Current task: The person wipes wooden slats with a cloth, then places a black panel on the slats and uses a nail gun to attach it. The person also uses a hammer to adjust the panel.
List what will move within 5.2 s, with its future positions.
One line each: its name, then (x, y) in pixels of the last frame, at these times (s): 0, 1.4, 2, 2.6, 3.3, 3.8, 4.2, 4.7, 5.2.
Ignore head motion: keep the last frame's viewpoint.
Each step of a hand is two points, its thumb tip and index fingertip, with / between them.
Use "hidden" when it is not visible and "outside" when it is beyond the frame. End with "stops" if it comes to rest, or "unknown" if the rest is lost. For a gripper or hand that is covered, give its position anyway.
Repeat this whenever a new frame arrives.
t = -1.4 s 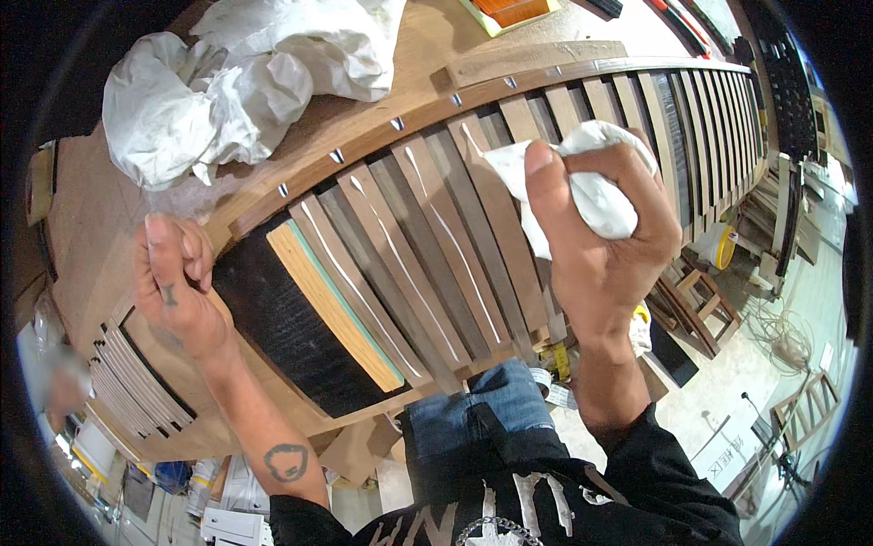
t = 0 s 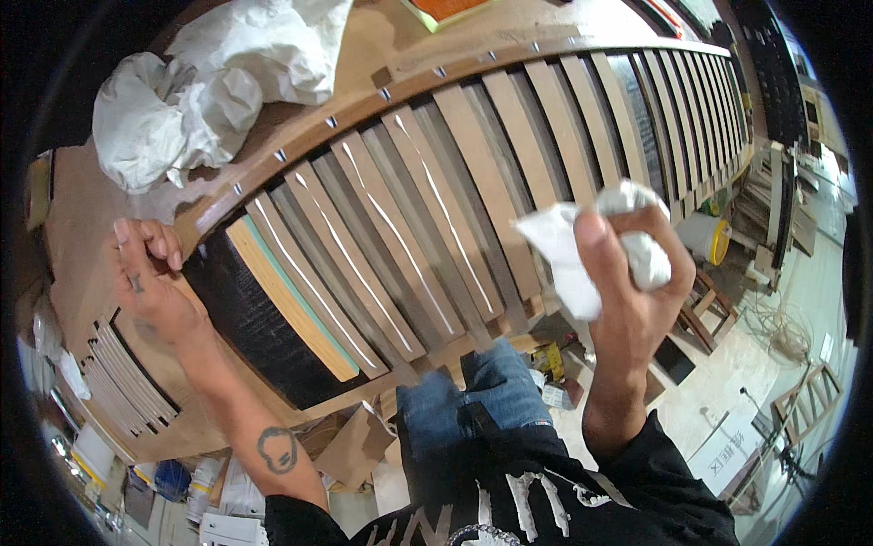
white glue piping bag: (640, 255) (609, 233) (615, 320) (636, 128) (614, 125) (640, 224) (640, 287) (688, 254) (632, 97)
left hand: (119, 221)/(147, 240) (122, 233)/(143, 225) (119, 238)/(141, 235) (119, 244)/(143, 251) (117, 251)/(142, 257) (117, 240)/(139, 249) (118, 237)/(139, 244) (119, 235)/(142, 242) (113, 254)/(139, 253)
right hand: (579, 223)/(586, 231) (541, 203)/(571, 209) (564, 295)/(588, 299) (584, 106)/(589, 114) (551, 92)/(572, 115) (583, 194)/(603, 203) (595, 262)/(615, 268) (647, 223)/(648, 235) (579, 62)/(591, 83)

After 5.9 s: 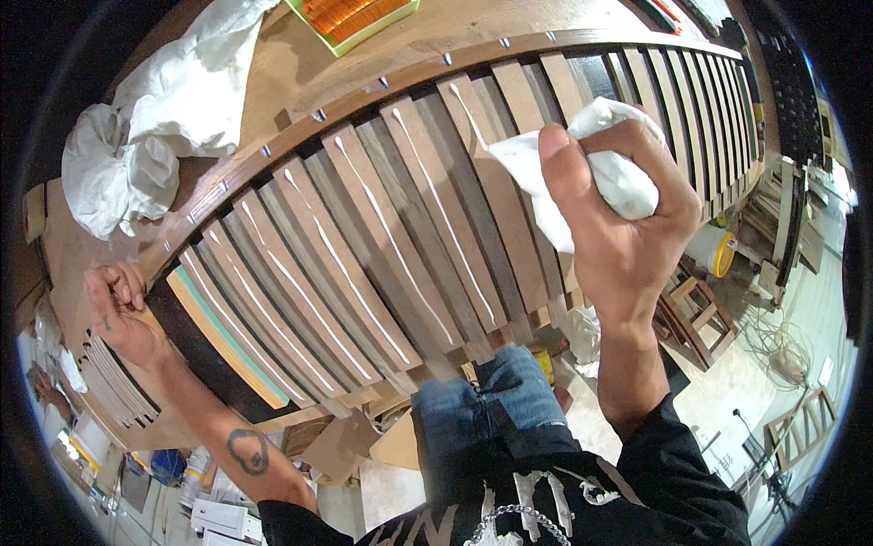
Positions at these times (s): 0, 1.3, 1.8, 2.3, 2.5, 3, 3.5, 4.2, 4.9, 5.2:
white glue piping bag: (617, 182) (698, 259) (627, 88) (654, 147) (658, 190) (660, 294) (693, 284) (653, 95) (677, 167) (683, 212)
right hand: (540, 135)/(566, 158) (636, 222)/(641, 215) (557, 55)/(577, 87) (589, 105)/(599, 128) (600, 150)/(611, 166) (613, 263)/(635, 275) (651, 253)/(656, 264) (601, 63)/(606, 90) (631, 138)/(640, 155) (638, 187)/(651, 198)

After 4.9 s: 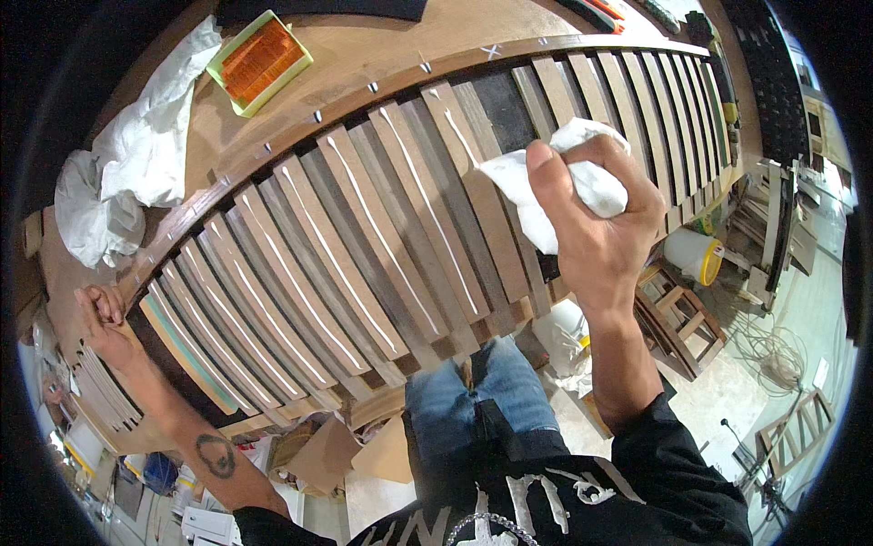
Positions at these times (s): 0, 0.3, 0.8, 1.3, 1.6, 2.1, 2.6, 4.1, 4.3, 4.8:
white glue piping bag: (593, 186) (605, 235) (612, 296) (623, 298) (677, 130) (641, 90) (666, 157) (665, 82) (662, 79) (677, 113)
right hand: (534, 159)/(550, 176) (546, 211)/(566, 222) (561, 273)/(584, 285) (575, 278)/(595, 287) (627, 97)/(623, 118) (590, 60)/(601, 85) (622, 127)/(623, 141) (627, 54)/(619, 69) (621, 54)/(619, 72) (637, 87)/(638, 109)

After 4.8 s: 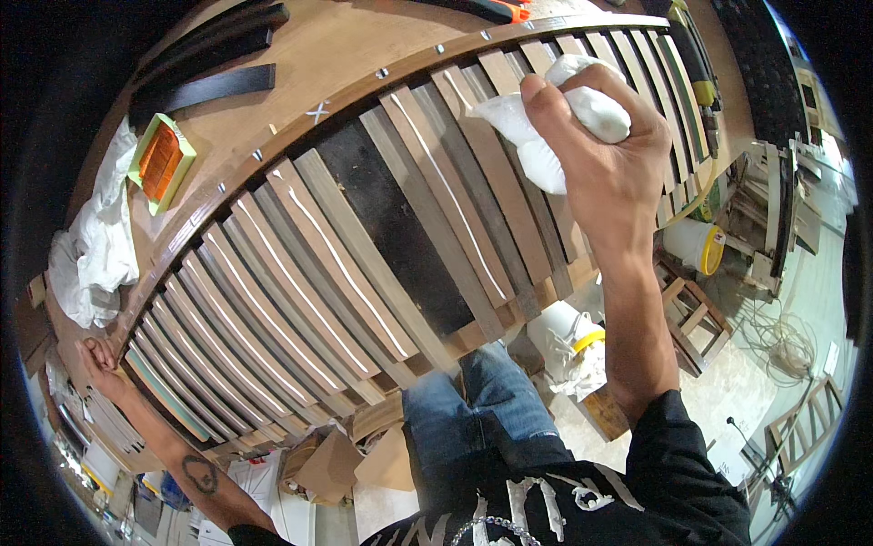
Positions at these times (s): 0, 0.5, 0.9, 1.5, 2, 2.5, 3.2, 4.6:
white glue piping bag: (593, 112) (629, 216) (631, 273) (663, 140) (598, 51) (636, 119) (657, 252) (659, 96)
left hand: (81, 343)/(93, 345) (78, 340)/(91, 343) (77, 339)/(88, 340) (78, 339)/(91, 340) (79, 344)/(91, 342) (77, 341)/(91, 344) (76, 338)/(88, 337) outside/(301, 34)
right hand: (525, 90)/(539, 118) (570, 188)/(581, 203) (584, 253)/(599, 266) (609, 116)/(598, 128) (536, 21)/(555, 56) (584, 97)/(584, 121) (617, 230)/(626, 249) (615, 73)/(616, 91)

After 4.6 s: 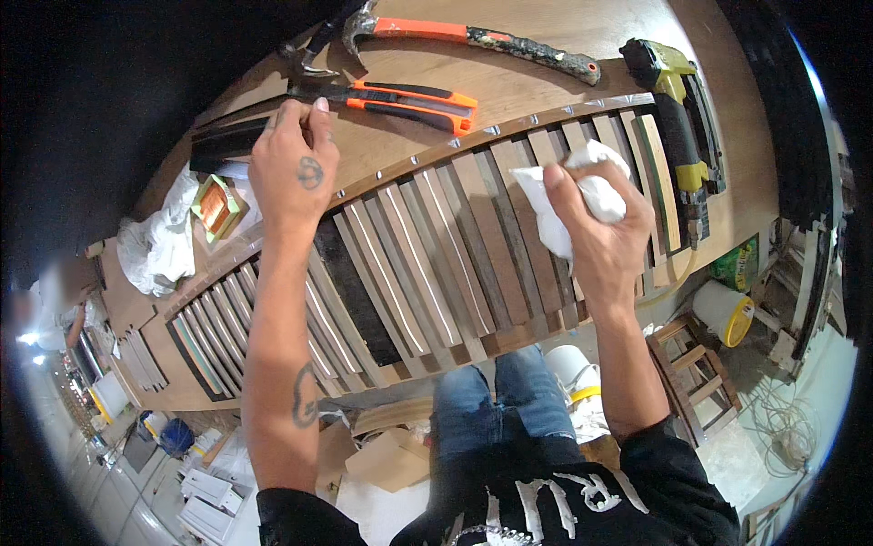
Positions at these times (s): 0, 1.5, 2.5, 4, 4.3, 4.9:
white glue piping bag: (597, 197) (573, 236) (588, 331) (604, 213) (616, 248) (618, 317)
right hand: (545, 178)/(554, 191) (513, 223)/(536, 228) (548, 319)/(567, 326) (549, 198)/(566, 207) (568, 236)/(578, 240) (576, 304)/(593, 309)

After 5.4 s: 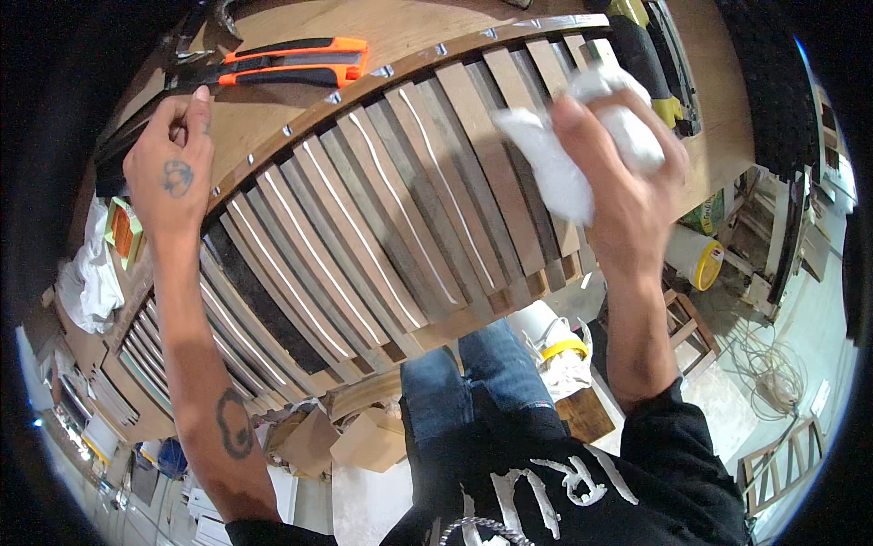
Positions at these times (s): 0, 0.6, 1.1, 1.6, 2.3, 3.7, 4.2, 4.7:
white glue piping bag: (626, 136) (560, 73) (597, 136) (613, 196) (618, 271) (605, 60) (626, 106) (643, 175)
left hand: (207, 92)/(190, 117) (207, 93)/(189, 128) (205, 91)/(184, 129) (207, 117)/(174, 152) stops
right hand: (556, 113)/(559, 133) (483, 59)/(503, 72) (523, 117)/(540, 127) (546, 179)/(563, 183) (566, 257)/(588, 265) (541, 46)/(547, 59) (568, 86)/(575, 103) (589, 154)/(596, 163)

